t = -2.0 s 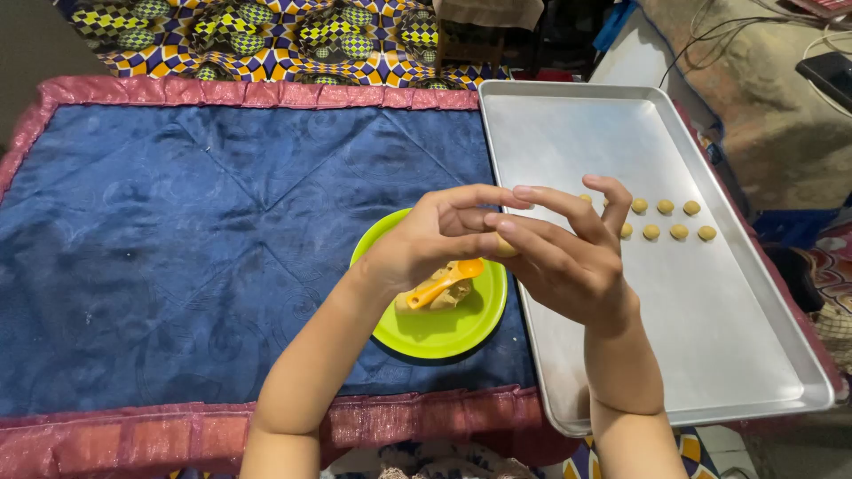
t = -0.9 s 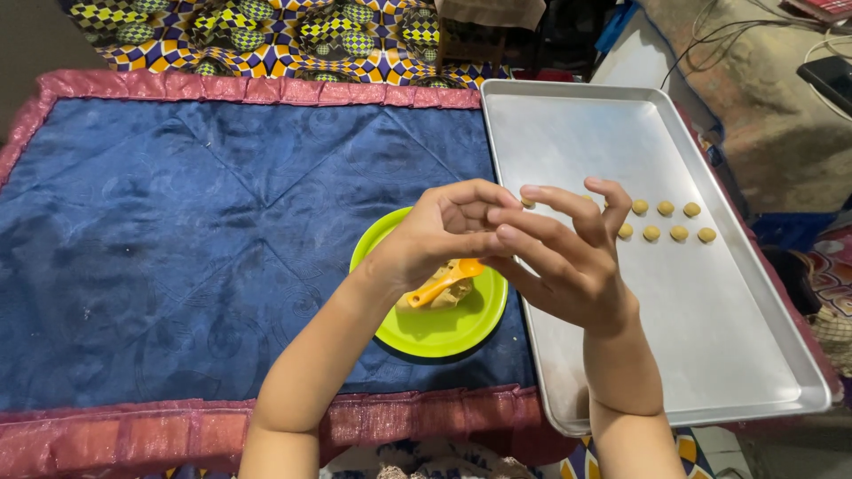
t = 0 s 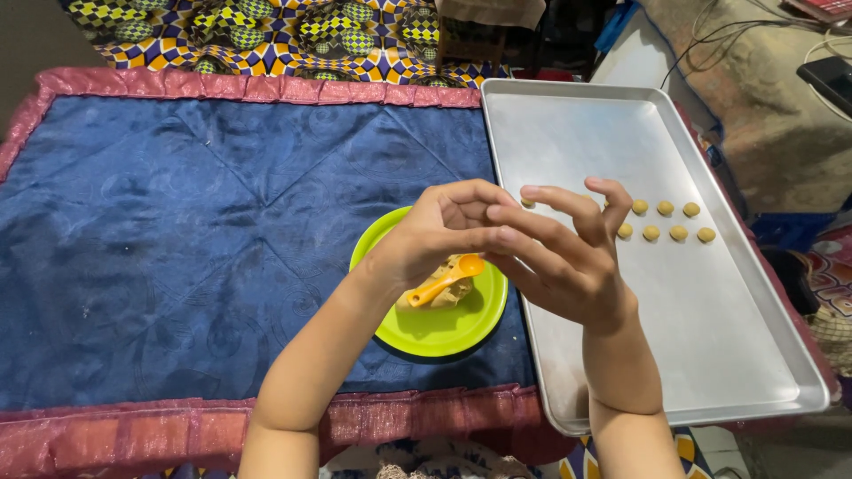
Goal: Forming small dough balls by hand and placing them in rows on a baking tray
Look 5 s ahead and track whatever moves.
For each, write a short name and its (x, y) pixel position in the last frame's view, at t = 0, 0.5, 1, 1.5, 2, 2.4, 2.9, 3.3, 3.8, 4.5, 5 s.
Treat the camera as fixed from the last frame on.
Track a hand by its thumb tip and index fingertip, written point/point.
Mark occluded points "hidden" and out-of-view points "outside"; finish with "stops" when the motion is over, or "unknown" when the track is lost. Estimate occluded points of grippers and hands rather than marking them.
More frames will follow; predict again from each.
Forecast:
small dough ball: hidden (510, 232) (574, 167) (562, 225) (557, 232) stops
orange measuring spoon: (446, 279) (446, 279) (446, 279) (446, 279) (446, 279) (446, 279) (446, 279) (446, 279) (446, 279) (380, 238) (385, 244)
left hand: (503, 234)/(513, 203) (498, 226)/(519, 194) (479, 199)/(506, 167) (489, 221)/(509, 188) (483, 222)/(504, 187) (487, 233)/(504, 201) (488, 233)/(507, 208) (489, 233)/(508, 212) (442, 271)/(441, 257) (381, 250)/(388, 256) (388, 257)/(395, 264)
right hand: (482, 237)/(489, 226) (481, 237)/(505, 206) (570, 177)/(572, 152) (567, 231)/(562, 221) (584, 234)/(566, 203) (606, 231)/(591, 219) (616, 222)/(597, 197) (602, 230)/(576, 205) (480, 256)/(474, 246) (439, 277)/(443, 244) (440, 267)/(447, 255)

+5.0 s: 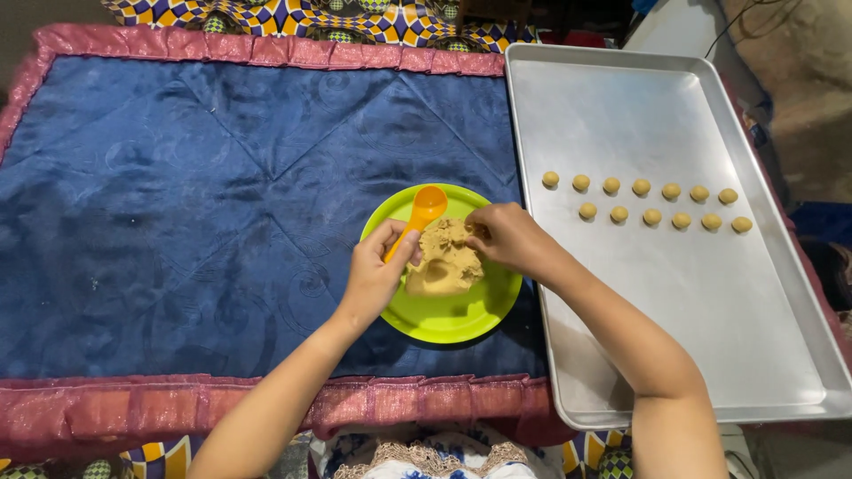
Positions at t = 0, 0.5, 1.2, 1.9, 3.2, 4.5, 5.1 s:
orange measuring spoon: (415, 221) (415, 219) (413, 218) (413, 218) (414, 220) (433, 243) (441, 253)
small piece of dough: (474, 236) (496, 212) (486, 208) (483, 215) (502, 208) (460, 228) (466, 239)
left hand: (416, 233)/(423, 241) (414, 232)/(421, 238) (413, 230)/(420, 238) (414, 230)/(421, 237) (415, 233)/(422, 240) (436, 257)/(438, 260) (441, 267)/(438, 269)
right hand: (467, 244)/(474, 232) (495, 212)/(486, 192) (497, 227)/(472, 181) (493, 228)/(463, 207) (495, 229)/(479, 186) (469, 233)/(449, 203) (460, 249)/(464, 202)

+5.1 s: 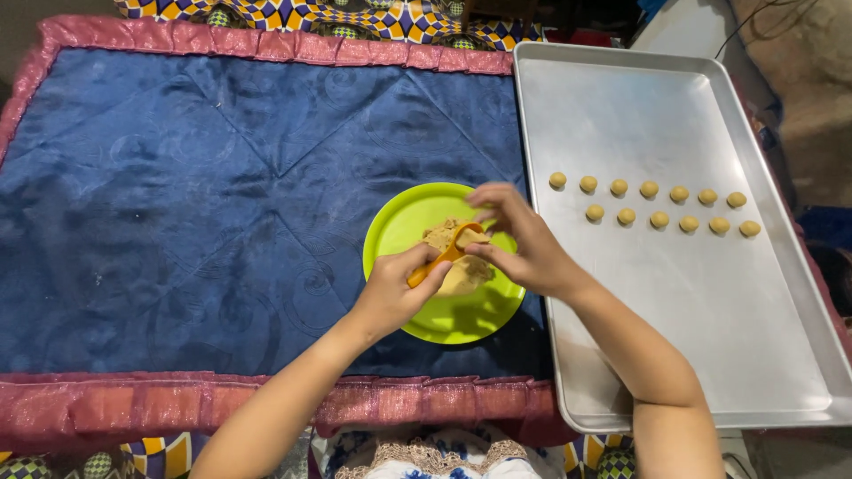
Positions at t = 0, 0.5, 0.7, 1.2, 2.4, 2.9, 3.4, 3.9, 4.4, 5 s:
orange measuring spoon: (446, 253) (446, 257) (446, 258) (445, 256) (441, 250) (433, 240) (437, 255) (440, 260) (468, 282) (468, 282)
small piece of dough: (471, 238) (474, 239) (474, 240) (469, 239) (461, 233) (453, 222) (465, 235) (484, 220) (506, 203) (483, 221)
left hand: (445, 266)/(442, 268) (446, 267)/(446, 272) (447, 270)/(447, 275) (447, 267)/(446, 271) (442, 259)/(441, 265) (434, 249)/(437, 257) (446, 263)/(445, 268) (444, 268)/(445, 269) (468, 238)/(441, 188) (443, 175)/(467, 77)
right hand: (465, 248)/(469, 201) (468, 251)/(453, 228) (466, 254)/(454, 235) (469, 225)/(460, 220) (479, 234)/(475, 225) (475, 235)/(472, 210) (461, 246)/(452, 217) (462, 237)/(454, 222) (505, 205)/(496, 201) (489, 229)/(484, 210)

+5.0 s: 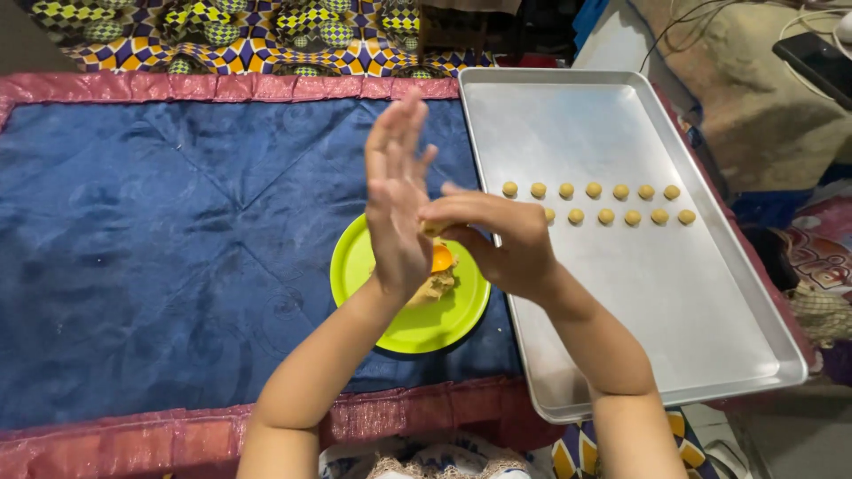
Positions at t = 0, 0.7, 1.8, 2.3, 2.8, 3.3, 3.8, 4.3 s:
left hand: (382, 187)/(400, 101) (478, 195)/(491, 197) (469, 218)/(508, 206) (433, 194)/(483, 170) (466, 259)/(509, 205) (454, 216)/(494, 194) (448, 223)/(509, 199) (472, 254)/(509, 201)
right hand: (438, 235)/(430, 218) (452, 265)/(462, 178) (442, 278)/(427, 201) (430, 339)/(392, 251) (445, 295)/(417, 221) (440, 274)/(421, 203) (457, 355)/(389, 275) (454, 294)/(421, 208)

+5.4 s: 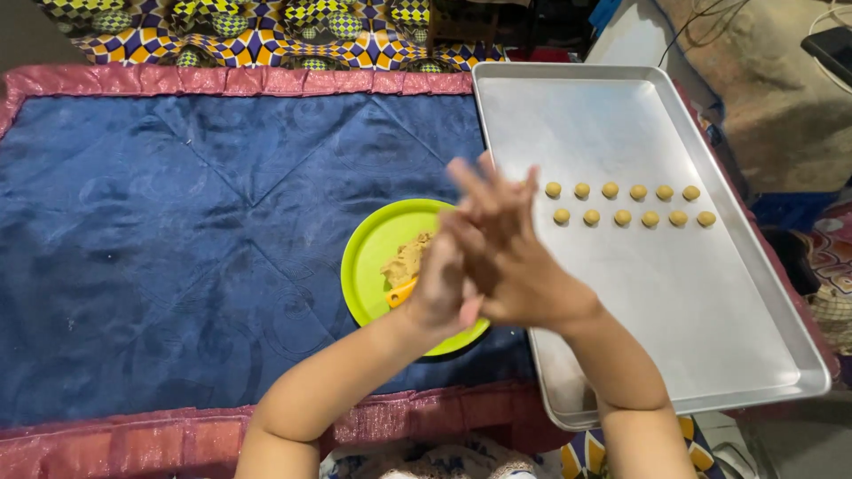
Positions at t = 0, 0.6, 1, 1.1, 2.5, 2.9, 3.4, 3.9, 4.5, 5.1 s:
small piece of dough: hidden hidden hidden hidden (472, 243) (468, 226) (499, 223) (491, 227) (499, 228) (487, 233)
left hand: (480, 233)/(505, 212) (479, 272)/(532, 208) (479, 289)/(543, 207) (460, 207)/(515, 188) (474, 197)/(512, 196) (454, 193)/(477, 149) (502, 232)/(515, 177) (506, 238)/(512, 175) (504, 232)/(519, 188) (508, 242)/(518, 195)
right hand: (456, 321)/(434, 220) (470, 336)/(434, 230) (463, 311)/(453, 199) (451, 301)/(433, 222) (454, 251)/(457, 181) (453, 244)/(453, 197) (480, 227)/(485, 194) (485, 227)/(490, 207) (479, 241)/(502, 209) (479, 235)/(487, 217)

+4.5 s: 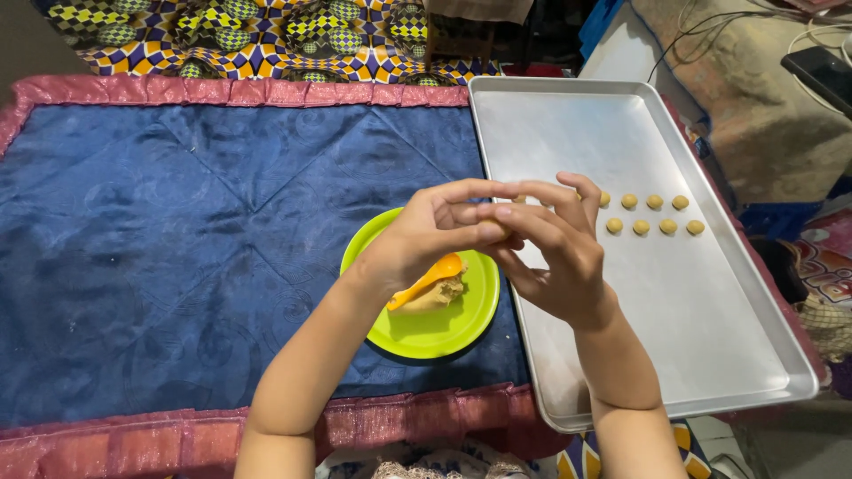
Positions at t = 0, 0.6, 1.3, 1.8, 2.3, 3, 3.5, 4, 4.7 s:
small piece of dough: (493, 228) (480, 233) (491, 236) hidden hidden (491, 246) stops
left hand: (497, 231)/(511, 188) (501, 241)/(511, 195) (492, 237)/(506, 198) (494, 237)/(510, 202) (492, 237)/(510, 203) (484, 234)/(511, 195) (499, 239)/(505, 194) (492, 239)/(510, 203) (493, 258)/(512, 204)
right hand: (473, 240)/(494, 208) (473, 235)/(480, 216) (469, 242)/(491, 210) (468, 240)/(487, 218) (468, 242)/(484, 222) (472, 240)/(489, 224) (472, 237)/(485, 226) (473, 235)/(491, 229) (489, 272)/(473, 222)

